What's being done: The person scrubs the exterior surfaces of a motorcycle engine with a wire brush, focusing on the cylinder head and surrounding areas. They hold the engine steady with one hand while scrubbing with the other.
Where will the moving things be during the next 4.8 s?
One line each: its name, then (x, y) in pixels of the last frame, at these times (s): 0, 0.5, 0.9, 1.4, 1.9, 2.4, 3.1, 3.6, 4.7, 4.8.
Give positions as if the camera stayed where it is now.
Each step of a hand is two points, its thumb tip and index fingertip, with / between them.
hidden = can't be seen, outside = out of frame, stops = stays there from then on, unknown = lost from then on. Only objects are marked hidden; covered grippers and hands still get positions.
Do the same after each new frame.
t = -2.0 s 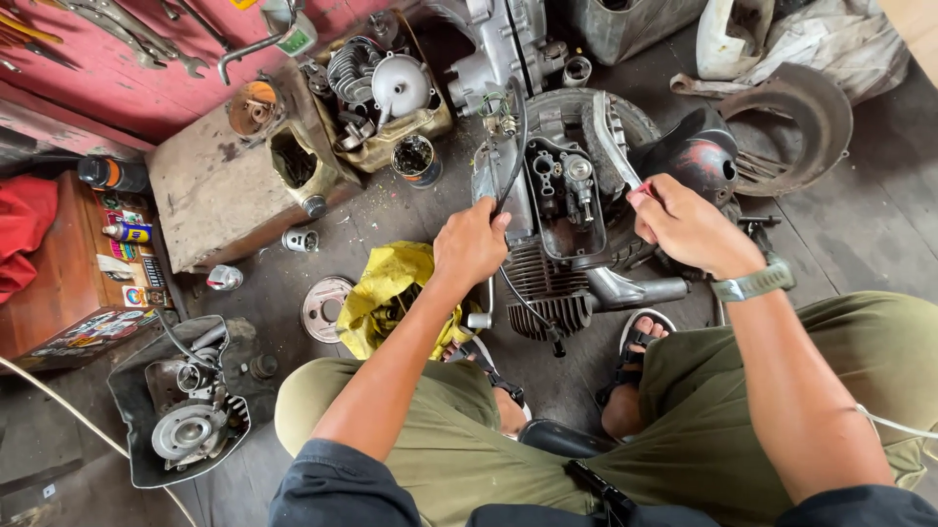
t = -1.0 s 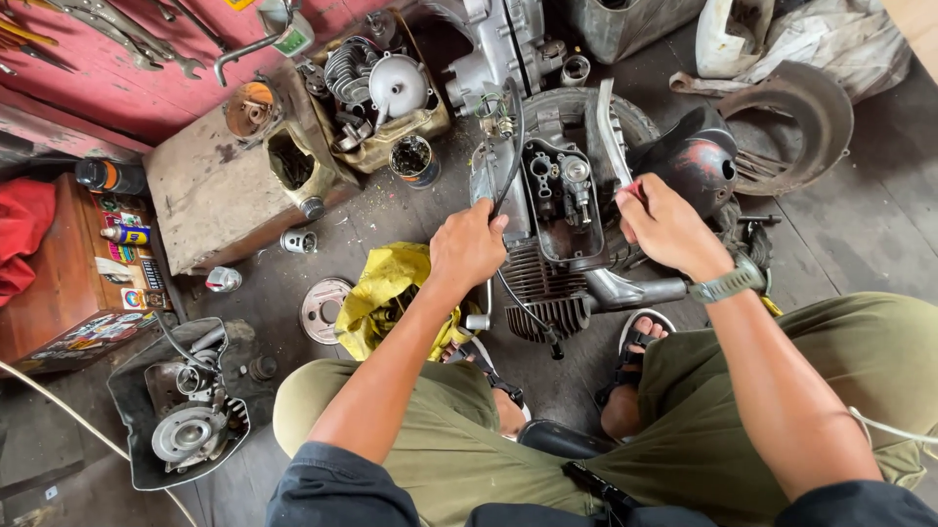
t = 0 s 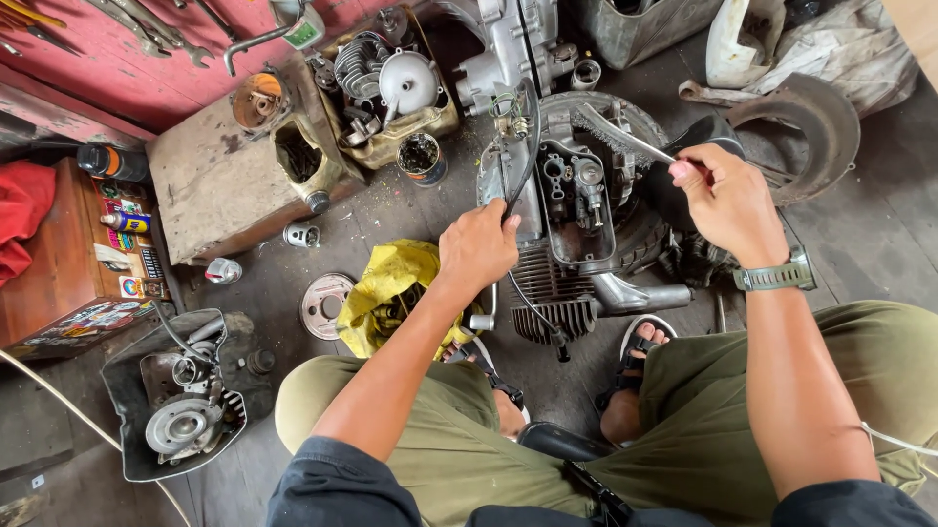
wire brush with red handle: (645, 146) (630, 158) (634, 172) (638, 212) (648, 246) (644, 251) stops
left hand: (513, 219)/(498, 229) (514, 222)/(504, 219) (515, 220)/(505, 220) (514, 219)/(502, 222) (519, 217)/(504, 223) (516, 217)/(502, 224) (514, 217)/(500, 227) (516, 218)/(501, 225) (517, 217)/(515, 177) (517, 218)/(514, 179)
right hand: (678, 165)/(678, 163) (653, 180)/(631, 209) (644, 201)/(631, 237) (652, 246)/(643, 281) (666, 289)/(646, 299) (656, 296)/(662, 283) (645, 291)/(651, 281) (637, 300)/(641, 284) (631, 287)/(636, 274) (633, 283)/(640, 268)

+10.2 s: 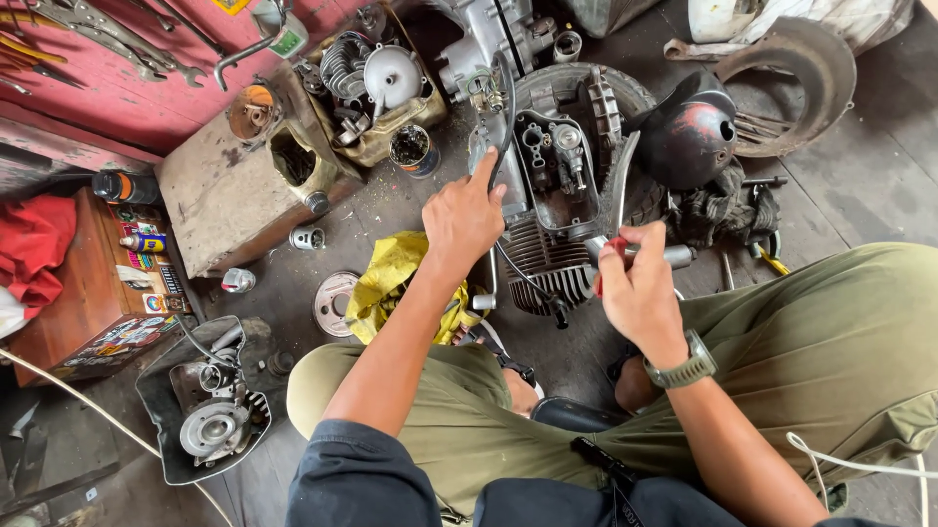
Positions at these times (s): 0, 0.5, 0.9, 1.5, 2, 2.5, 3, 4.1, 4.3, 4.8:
wire brush with red handle: (616, 209) (617, 208) (614, 208) (616, 211) (611, 210) (627, 205) (607, 198) (578, 243) (601, 230) (566, 253)
right hand: (609, 254)/(616, 236) (602, 252)/(613, 236) (604, 254)/(614, 238) (604, 261)/(615, 245) (613, 264)/(618, 241) (646, 244)/(670, 224) (632, 241)/(630, 235) (583, 270)/(593, 260) (613, 258)/(610, 256) (580, 269)/(596, 261)

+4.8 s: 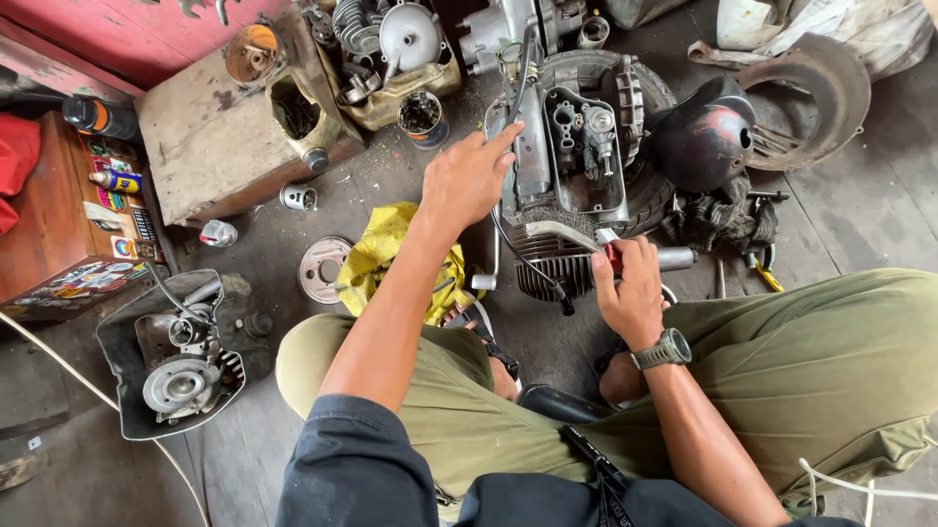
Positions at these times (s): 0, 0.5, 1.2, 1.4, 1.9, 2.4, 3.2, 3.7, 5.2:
wire brush with red handle: (580, 239) (600, 231) (577, 241) (588, 233) (645, 228) (605, 230) (580, 246) (588, 239) (629, 230)
right hand: (595, 256)/(610, 250) (617, 251)/(619, 250) (591, 259)/(605, 257) (606, 257)/(611, 260) (644, 253)/(621, 275) (606, 267)/(591, 286) (602, 260)/(617, 243) (603, 247)/(634, 233) (656, 238)/(674, 235)

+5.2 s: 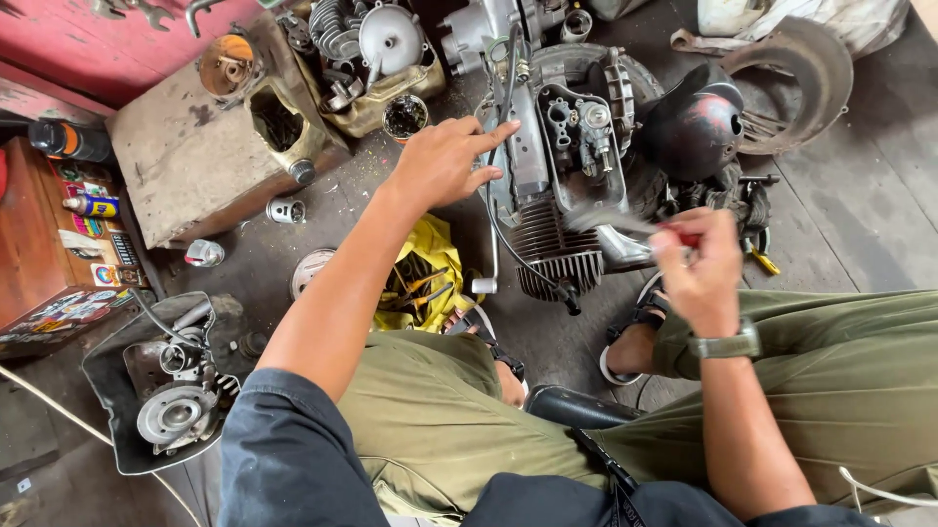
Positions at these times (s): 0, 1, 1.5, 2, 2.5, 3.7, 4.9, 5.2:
wire brush with red handle: (633, 224) (623, 220) (636, 212) (646, 201) (617, 222) (588, 237) (616, 223) (618, 222)
left hand: (500, 173)/(512, 128) (502, 173)/(513, 120) (505, 165)/(515, 120) (505, 166)/(515, 120) (509, 168)/(515, 120) (517, 188)/(517, 121) stops
right hand: (662, 230)/(679, 226) (648, 227)/(665, 223) (658, 221)/(674, 219) (677, 214)/(685, 221) (647, 228)/(668, 220) (613, 240)/(642, 237) (647, 227)/(675, 225) (647, 227)/(676, 225)

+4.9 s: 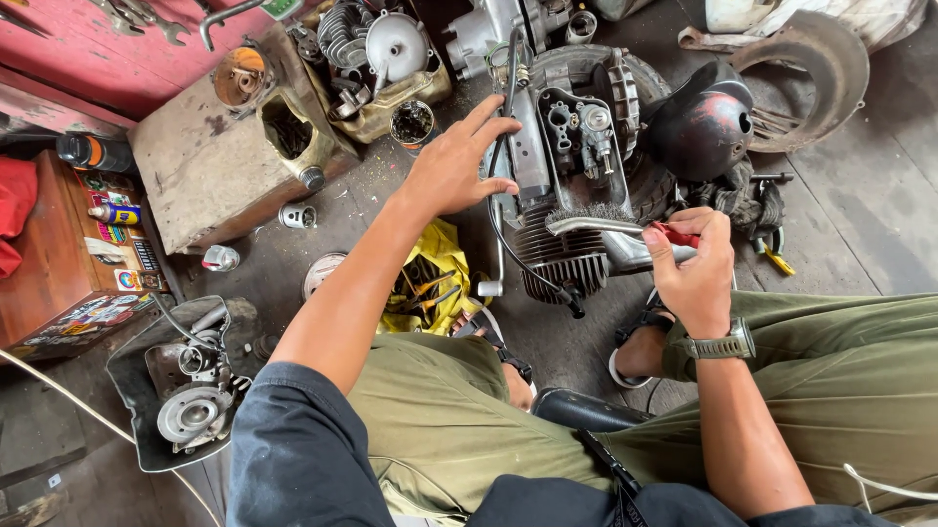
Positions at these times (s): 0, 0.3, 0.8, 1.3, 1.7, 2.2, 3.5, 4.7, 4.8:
wire brush with red handle: (619, 227) (619, 226) (619, 227) (598, 237) (589, 241) (588, 241) (588, 241) (625, 223) (620, 224)
right hand: (649, 231)/(678, 228) (649, 232)/(679, 229) (648, 231)/(678, 228) (625, 242)/(659, 238) (615, 242)/(647, 239) (615, 243)/(647, 237) (614, 244)/(648, 240) (656, 227)/(684, 228) (652, 229)/(681, 229)

